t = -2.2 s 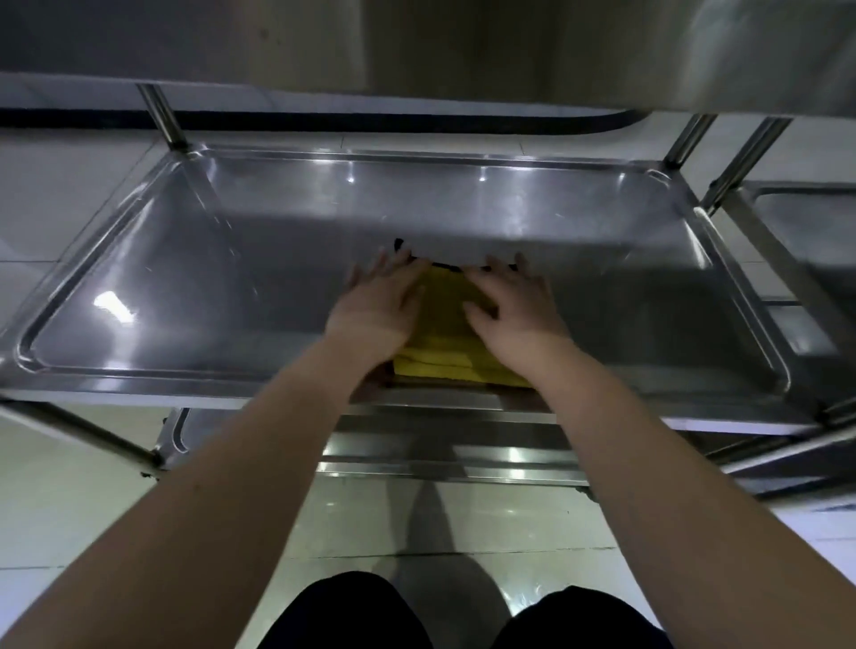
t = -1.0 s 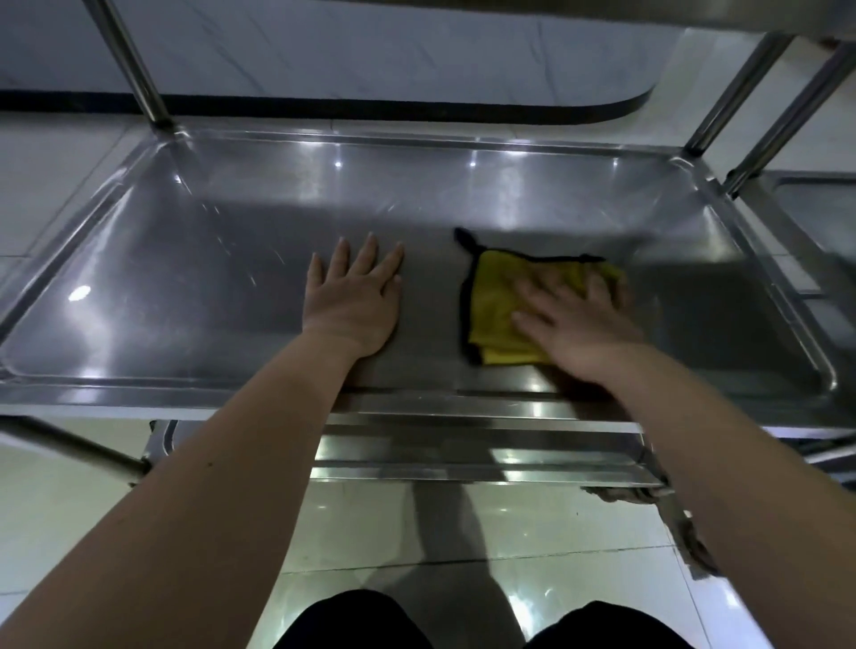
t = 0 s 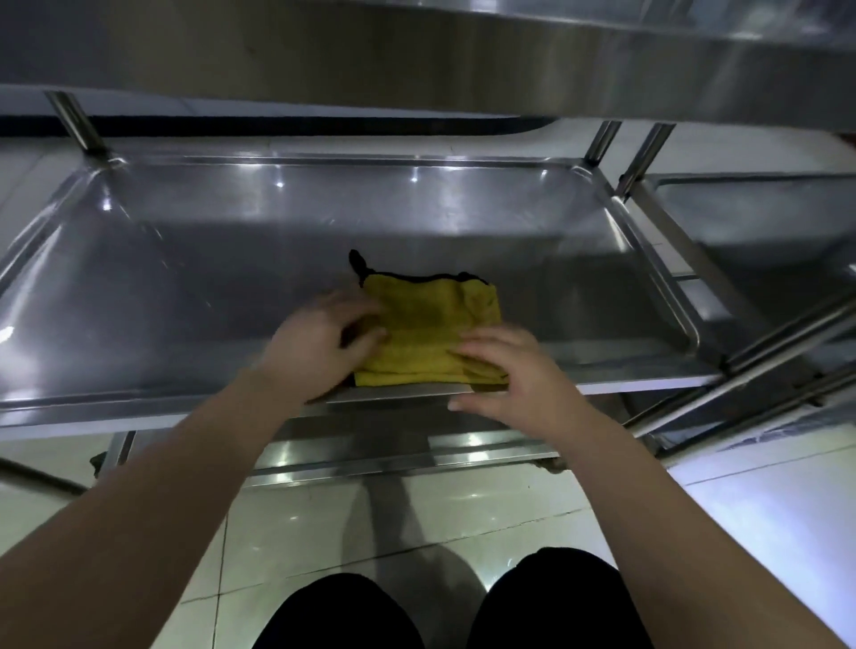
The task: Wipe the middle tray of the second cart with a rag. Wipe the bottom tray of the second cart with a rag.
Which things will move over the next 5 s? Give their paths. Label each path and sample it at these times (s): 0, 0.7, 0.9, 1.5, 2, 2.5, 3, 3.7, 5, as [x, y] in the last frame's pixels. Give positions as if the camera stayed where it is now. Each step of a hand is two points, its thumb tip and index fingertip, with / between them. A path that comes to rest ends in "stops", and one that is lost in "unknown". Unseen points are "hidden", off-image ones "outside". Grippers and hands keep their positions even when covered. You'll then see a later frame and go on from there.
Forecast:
yellow rag with black trim: [425, 328] [431, 317] [450, 298] [613, 425] [548, 432] [517, 415] [514, 386] [534, 415] [524, 417]
left hand: [382, 328]/[385, 310] [421, 350]/[400, 355] [421, 300]/[411, 291] [581, 441]/[583, 392] [517, 418]/[519, 404] [480, 418]/[480, 386] [456, 394]/[453, 369] [459, 394]/[456, 369] [430, 388]/[427, 363]
right hand: [450, 399]/[451, 346] [474, 385]/[474, 342] [490, 329]/[493, 299] [693, 412]/[678, 393] [590, 423]/[587, 410] [549, 427]/[541, 405] [488, 386]/[490, 361] [506, 418]/[509, 388] [496, 424]/[499, 394]

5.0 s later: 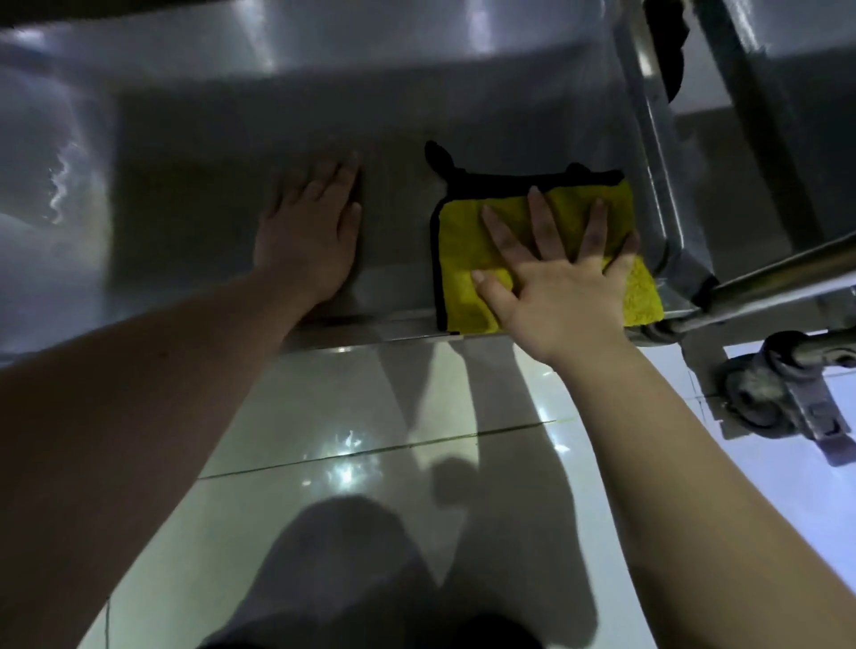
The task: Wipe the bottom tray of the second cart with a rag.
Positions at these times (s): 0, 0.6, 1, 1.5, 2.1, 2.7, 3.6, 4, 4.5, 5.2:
yellow rag with black trim: [542, 254] [444, 89] [444, 251] [411, 118] [388, 250] [320, 223] [291, 230] [279, 226] [121, 265] [48, 279]
left hand: [351, 202]/[348, 151] [335, 198]/[329, 145] [325, 198]/[329, 142] [313, 202]/[297, 151] [294, 164]/[298, 140] [376, 241]/[369, 178] [372, 259]/[360, 184] [349, 268]/[340, 199] [200, 290]/[180, 226] [119, 292]/[99, 235]
right hand: [477, 271]/[491, 207] [378, 97]/[398, 49] [378, 279]/[381, 225] [346, 110]/[366, 65] [382, 228]/[392, 169] [449, 242]/[460, 193] [393, 234]/[399, 185] [393, 229]/[395, 181] [299, 239]/[308, 181] [253, 267]/[255, 216]

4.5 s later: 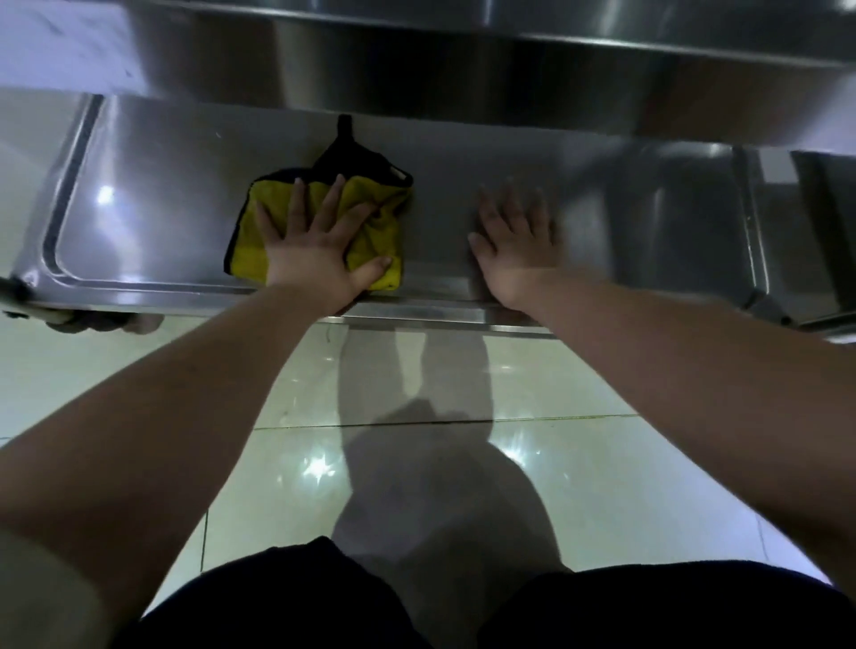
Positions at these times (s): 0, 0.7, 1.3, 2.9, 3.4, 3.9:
yellow rag with black trim: [321, 225] [250, 226] [315, 227] [218, 137] [217, 156] [379, 155]
left hand: [385, 258]/[369, 201] [313, 248]/[297, 196] [368, 259]/[368, 212] [274, 143]/[267, 107] [282, 154]/[272, 119] [442, 177]/[436, 136]
right hand: [475, 230]/[487, 184] [429, 246]/[434, 205] [405, 247]/[410, 208] [308, 245]/[302, 196] [432, 215]/[463, 171] [440, 219]/[458, 171]

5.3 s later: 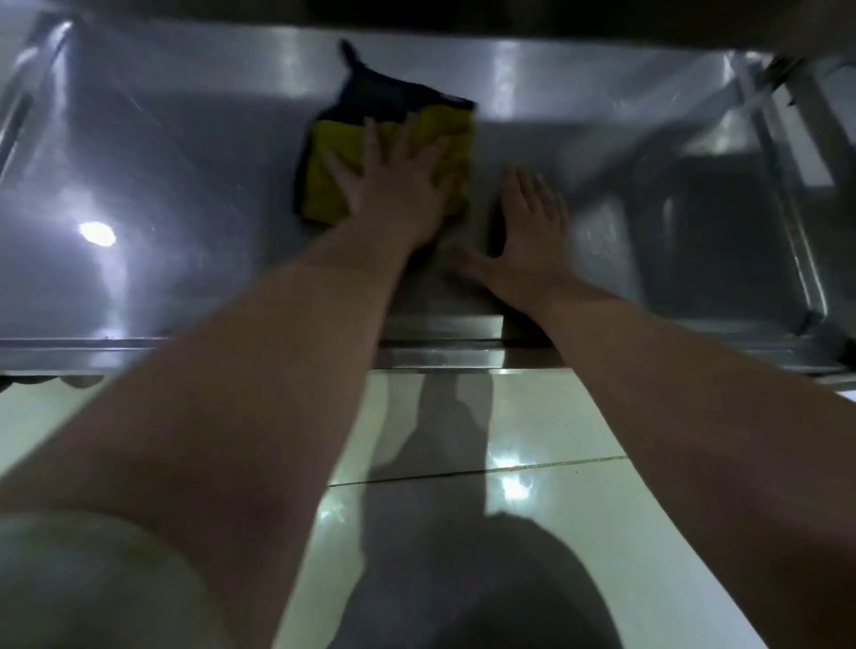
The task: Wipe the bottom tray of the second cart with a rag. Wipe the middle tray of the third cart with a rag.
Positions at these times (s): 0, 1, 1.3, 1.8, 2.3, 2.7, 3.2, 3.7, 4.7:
yellow rag with black trim: [388, 154] [447, 236] [455, 232] [467, 223] [454, 205] [456, 202] [480, 250] [103, 426] hidden
left hand: [453, 172]/[445, 133] [398, 294]/[413, 258] [395, 271]/[369, 230] [396, 198]/[391, 181] [360, 228]/[374, 215] [417, 275]/[416, 230] [397, 260]/[391, 225] outside unknown
right hand: [446, 243]/[509, 168] [524, 306]/[500, 289] [496, 289]/[527, 258] [491, 295]/[509, 272] [489, 291]/[491, 242] [518, 273]/[485, 248] [560, 212]/[532, 222] [265, 483]/[264, 400] unknown

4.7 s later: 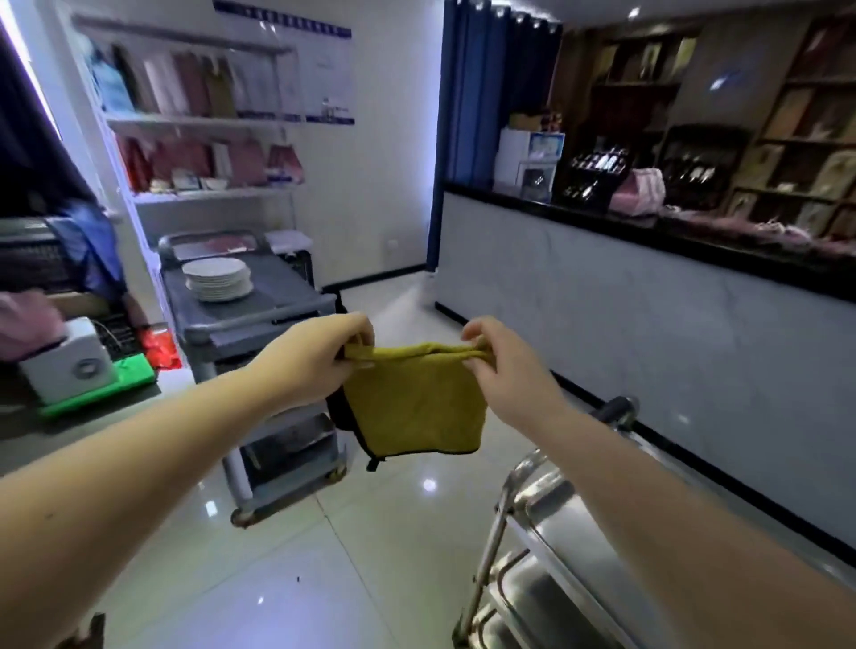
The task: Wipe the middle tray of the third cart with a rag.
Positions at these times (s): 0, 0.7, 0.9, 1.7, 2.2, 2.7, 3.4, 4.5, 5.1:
yellow rag with black trim: [412, 399] [385, 255] [423, 233] [518, 220] [602, 231] [687, 240] outside outside [824, 515]
left hand: [355, 355]/[369, 345] [353, 205]/[356, 206] [398, 193]/[398, 192] [512, 201]/[511, 202] [604, 215]/[606, 216] [700, 224]/[700, 227] outside outside outside
right hand: [467, 354]/[460, 342] [423, 214]/[421, 210] [454, 195]/[449, 190] [525, 213]/[532, 208] [618, 221]/[616, 215] [696, 224]/[705, 229] outside outside [786, 491]/[795, 503]

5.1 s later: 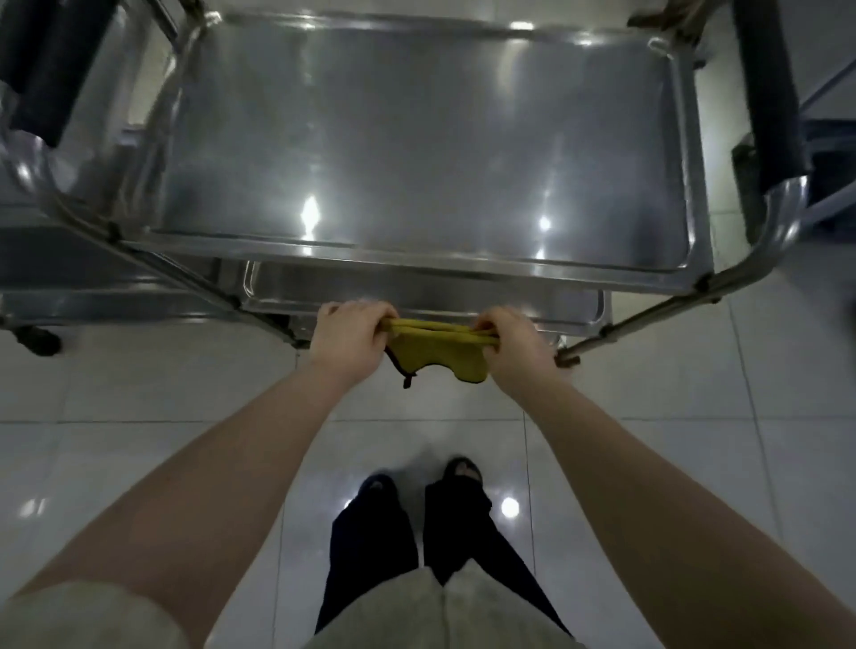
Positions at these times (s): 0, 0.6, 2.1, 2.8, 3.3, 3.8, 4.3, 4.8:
yellow rag with black trim: [437, 348] [459, 271] [530, 247] [552, 260] [513, 262] [467, 277] [572, 292] [445, 275]
left hand: [386, 325]/[395, 314] [423, 296]/[428, 286] [421, 243]/[421, 223] [434, 253]/[432, 230] [428, 254]/[425, 231] [427, 254]/[425, 231] [432, 256]/[428, 234] [403, 246]/[409, 226]
right hand: [490, 341]/[474, 326] [487, 302]/[481, 285] [505, 233]/[524, 216] [529, 246]/[546, 230] [497, 255]/[503, 234] [442, 274]/[447, 250] [555, 280]/[568, 261] [423, 267]/[429, 245]

